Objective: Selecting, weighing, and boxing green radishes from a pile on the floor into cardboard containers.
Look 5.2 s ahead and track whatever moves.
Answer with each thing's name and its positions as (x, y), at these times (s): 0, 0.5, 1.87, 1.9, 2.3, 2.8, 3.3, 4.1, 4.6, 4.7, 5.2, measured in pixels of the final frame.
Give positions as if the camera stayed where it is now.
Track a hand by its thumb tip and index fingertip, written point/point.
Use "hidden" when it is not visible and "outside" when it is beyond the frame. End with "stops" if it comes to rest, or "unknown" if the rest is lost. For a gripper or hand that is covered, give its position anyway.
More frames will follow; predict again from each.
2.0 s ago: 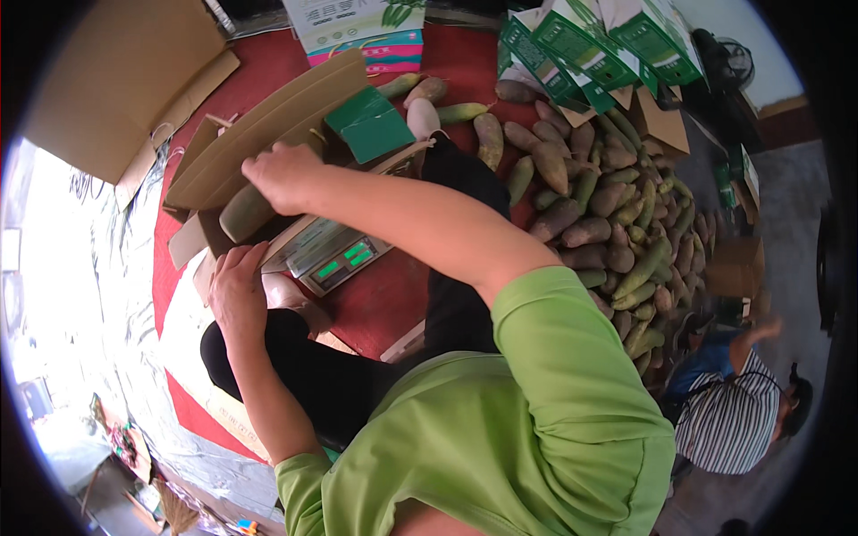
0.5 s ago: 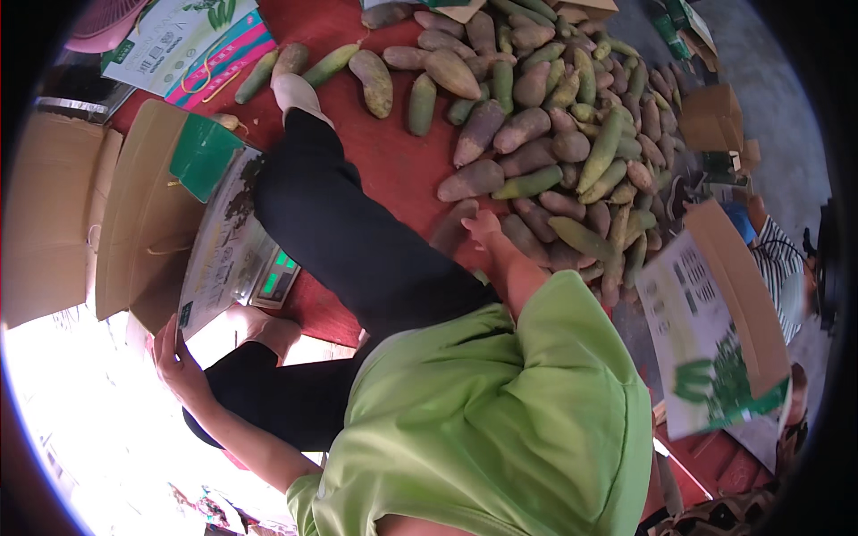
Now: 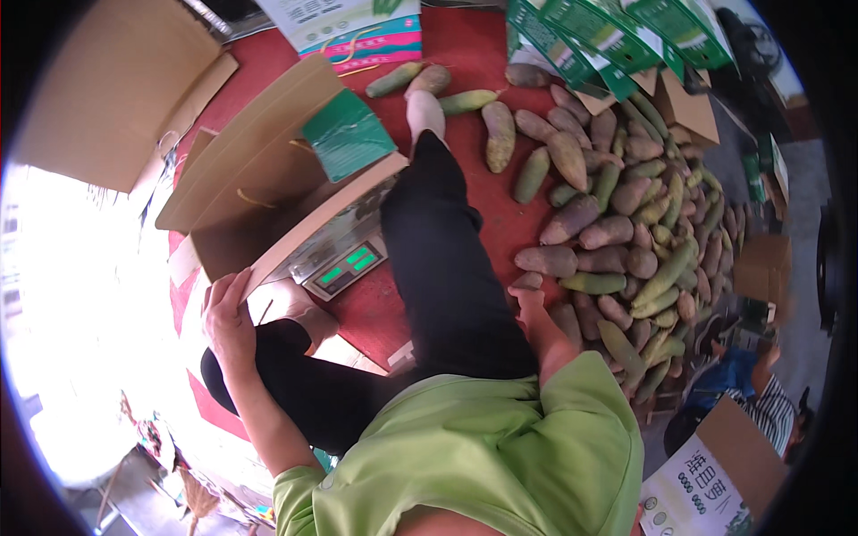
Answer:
open green and white cardboard box: (282, 188) (268, 197) (291, 178) (294, 178) (284, 182) (276, 198) (272, 207) (279, 196) (290, 180) stops
plump brown radish: (527, 284) (529, 180) hidden hidden hidden hidden hidden hidden hidden hidden hidden
long green radish: hidden hidden hidden hidden (586, 248) (586, 225) (539, 74) hidden hidden hidden hidden
left hand: (240, 298)/(245, 273) (251, 291)/(255, 269) (239, 281)/(244, 260) (240, 280)/(246, 258) (234, 291)/(239, 266) (247, 293)/(251, 271) (256, 299)/(258, 275) (240, 285)/(248, 263) (234, 281)/(240, 262) (234, 282)/(241, 263) (229, 289)/(237, 264)
right hand: (510, 288)/(528, 294) (513, 204)/(544, 168) (575, 219)/(585, 215) (587, 233)/(597, 231) (573, 258)/(597, 258) (570, 245)/(590, 231) (512, 111)/(526, 51) (267, 201)/(252, 166) (574, 251)/(581, 243) (573, 270)/(582, 261) (560, 273)/(568, 244)

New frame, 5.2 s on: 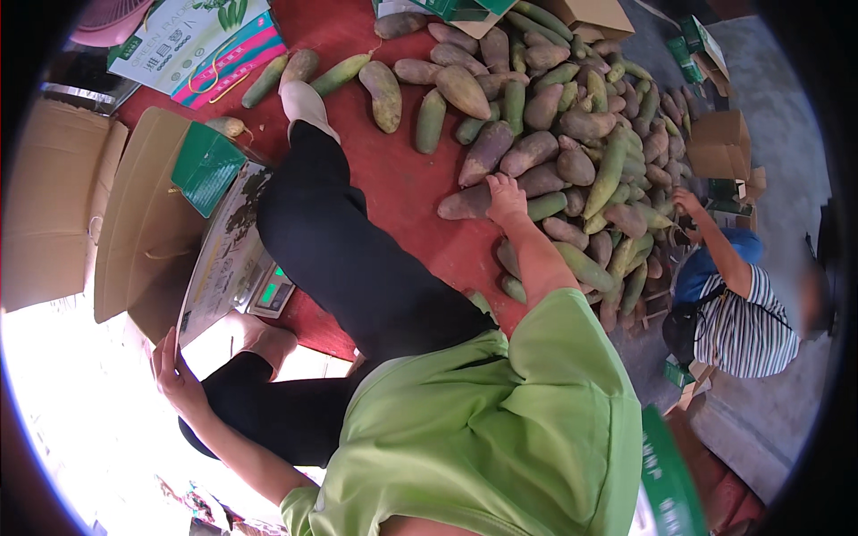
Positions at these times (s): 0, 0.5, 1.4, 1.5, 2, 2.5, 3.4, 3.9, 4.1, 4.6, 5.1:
open green and white cardboard box: (182, 230) (177, 230) (169, 253) (165, 258) (164, 261) (166, 244) (184, 227) (183, 229) (184, 232) (176, 234) (164, 251)
purplish brown radish: (465, 204) (458, 205) (401, 165) (389, 158) (116, 193) hidden hidden hidden hidden hidden (206, 246)
green radish with long root: hidden hidden hidden hidden hidden (503, 207) (503, 207) (504, 214) (502, 214) (551, 139) (294, 62)
right hand: (492, 209)/(491, 177) (462, 205)/(457, 194) (427, 200)/(421, 169) (406, 177)/(402, 140) (137, 212)/(93, 154) (155, 264)/(136, 244) (511, 208)/(517, 206) (503, 188)/(517, 191) (497, 190)/(513, 191) (559, 135)/(574, 126) (339, 41)/outside

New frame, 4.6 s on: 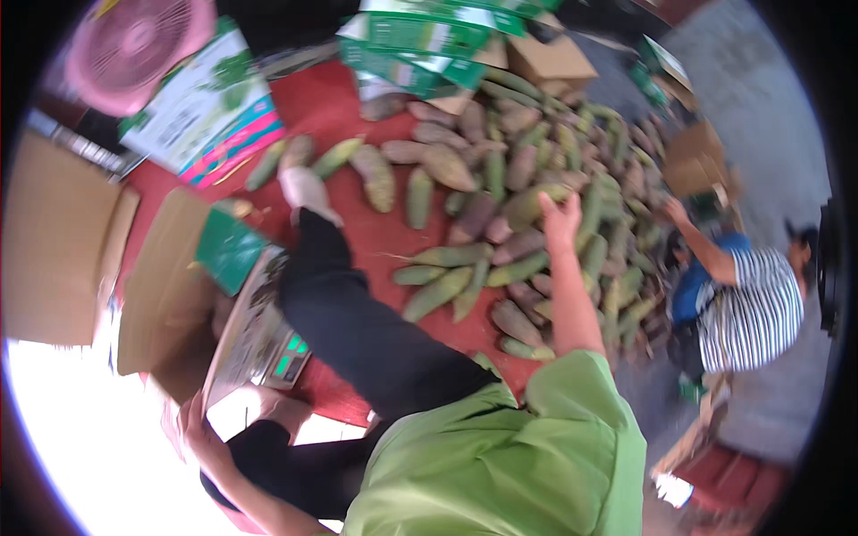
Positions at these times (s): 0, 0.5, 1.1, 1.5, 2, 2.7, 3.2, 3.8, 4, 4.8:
open green and white cardboard box: (201, 301) (193, 316) (191, 324) (205, 312) (209, 330) (189, 341) (181, 346) (180, 360) (177, 358) (213, 324)
green radish with long root: (534, 204) (319, 164) (225, 320) (225, 320) (225, 320) (225, 320) (225, 320) (225, 320) (225, 320) hidden
yellowish green radish: hidden hidden hidden hidden hidden hidden (381, 158) (174, 312) (222, 293) (223, 278)
left hand: (204, 415)/(198, 394) (209, 407)/(205, 390) (209, 407)/(206, 389) (203, 404)/(198, 388) (207, 402)/(188, 392) (223, 409)/(210, 410) (225, 404)/(215, 406) (222, 405)/(211, 407) (221, 404)/(211, 406) (190, 407)/(188, 400)
right hand: (541, 196)/(554, 186) (355, 148)/(360, 94) (211, 259)/(202, 239) (456, 224)/(456, 217) (463, 277)/(470, 283) (446, 267)/(459, 261) (382, 170)/(397, 116) (189, 321)/(151, 304) (226, 294)/(197, 288) (468, 263)/(468, 252)

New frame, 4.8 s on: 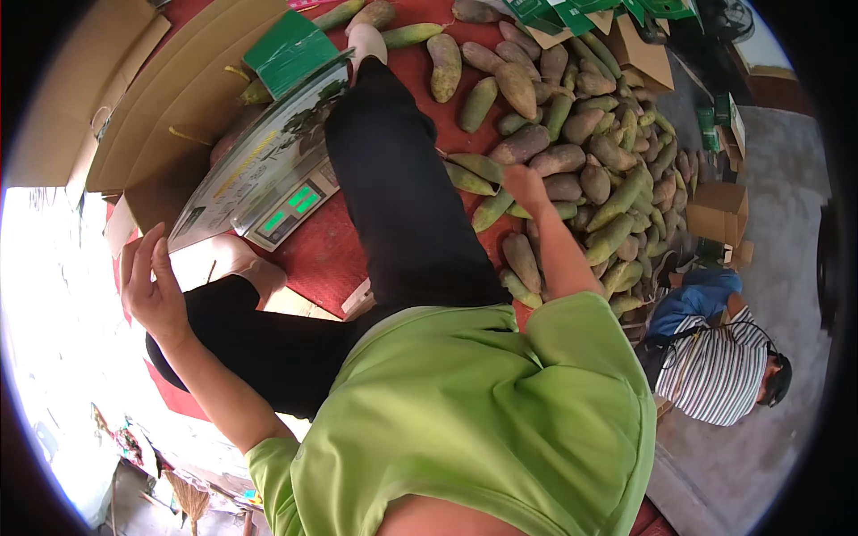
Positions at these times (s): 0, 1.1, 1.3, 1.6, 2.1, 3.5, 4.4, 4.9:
open green and white cardboard box: (228, 134) (214, 134) (210, 141) (203, 150) (188, 164) (216, 155) (232, 129) (228, 135)
small green radish: hidden hidden (497, 213) (492, 167) (492, 38) (170, 188) stops
left hand: (160, 236)/(160, 226) (163, 233)/(159, 226) (171, 237)/(163, 230) (171, 238)/(165, 231) (179, 242)/(173, 239) (140, 241)/(140, 234) (117, 247)/(125, 231) (118, 248)/(125, 232)
right hand: (501, 182)/(504, 172) (492, 201)/(498, 199) (493, 196)/(499, 192) (502, 154)/(505, 154) (553, 11)/(547, 2) (510, 212)/(508, 214) (488, 247)/(486, 246) (471, 240)/(470, 230)

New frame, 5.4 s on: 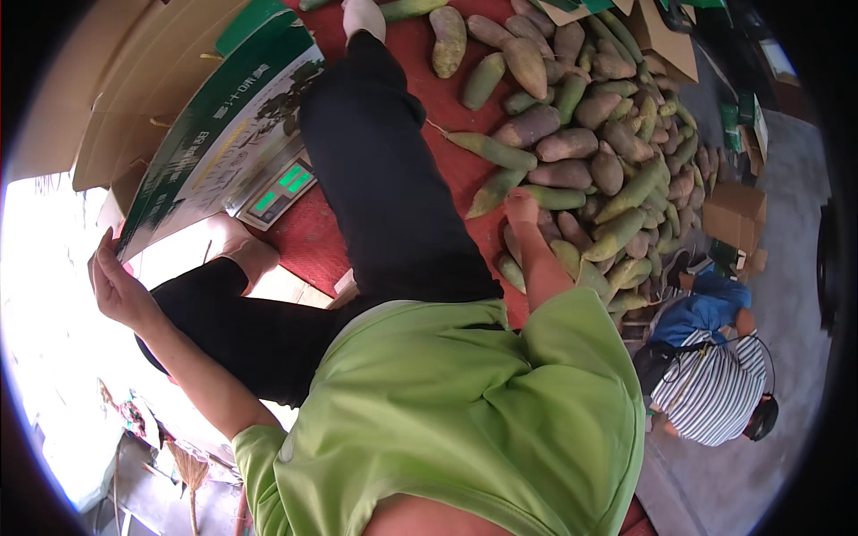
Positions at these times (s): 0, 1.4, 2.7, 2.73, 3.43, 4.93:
open green and white cardboard box: (208, 123) (153, 149) (155, 175) (154, 175) (145, 173) (152, 156)
left hand: (98, 258)/(106, 239) (120, 242)/(121, 233) (108, 252)/(111, 239) (108, 251)/(111, 238) (108, 249)/(110, 237) (148, 218)/(148, 220)
right hand: (499, 197)/(503, 189) (502, 191)/(509, 167) (499, 201)/(512, 181) (500, 201)/(513, 181) (497, 191)/(509, 173) (183, 0)/outside

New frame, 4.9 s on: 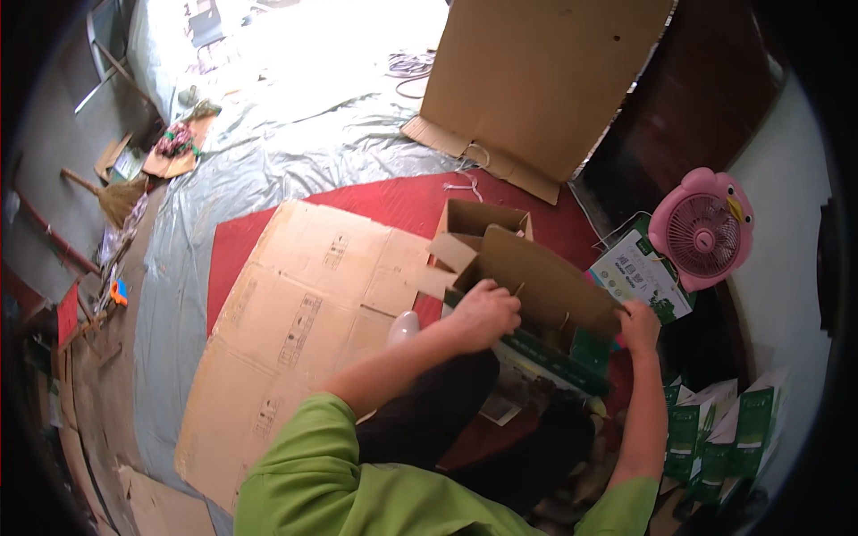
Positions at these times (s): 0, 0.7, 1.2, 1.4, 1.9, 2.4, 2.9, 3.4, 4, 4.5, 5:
open green and white cardboard box: (530, 315) (316, 268) (234, 389) (235, 387) (315, 432) hidden hidden hidden hidden hidden hidden
green and white cardboard box: (755, 427) (755, 427) (755, 427) (755, 427) (755, 427) (755, 427) (758, 421) (756, 421) (747, 416) (642, 357) (530, 324)
left hand: (505, 330)/(504, 330) (260, 295)/(262, 294) (180, 395)/(180, 395) (173, 392)/(177, 387) (354, 358)/(365, 354) (518, 442)/(531, 440) (482, 409)/(488, 407) (462, 390)/(459, 385) (464, 389)/(467, 389) (479, 392)/(487, 390) (479, 293)/(502, 245)
right hand: (619, 313)/(625, 313) (421, 233)/(428, 230) (268, 371)/(268, 367) (267, 366)/(277, 363) (541, 359)/(538, 354) (685, 468)/(692, 466) (728, 457)/(732, 465) (742, 447)/(739, 459) (740, 459)/(741, 460) (666, 431)/(679, 421) (538, 390)/(552, 373)

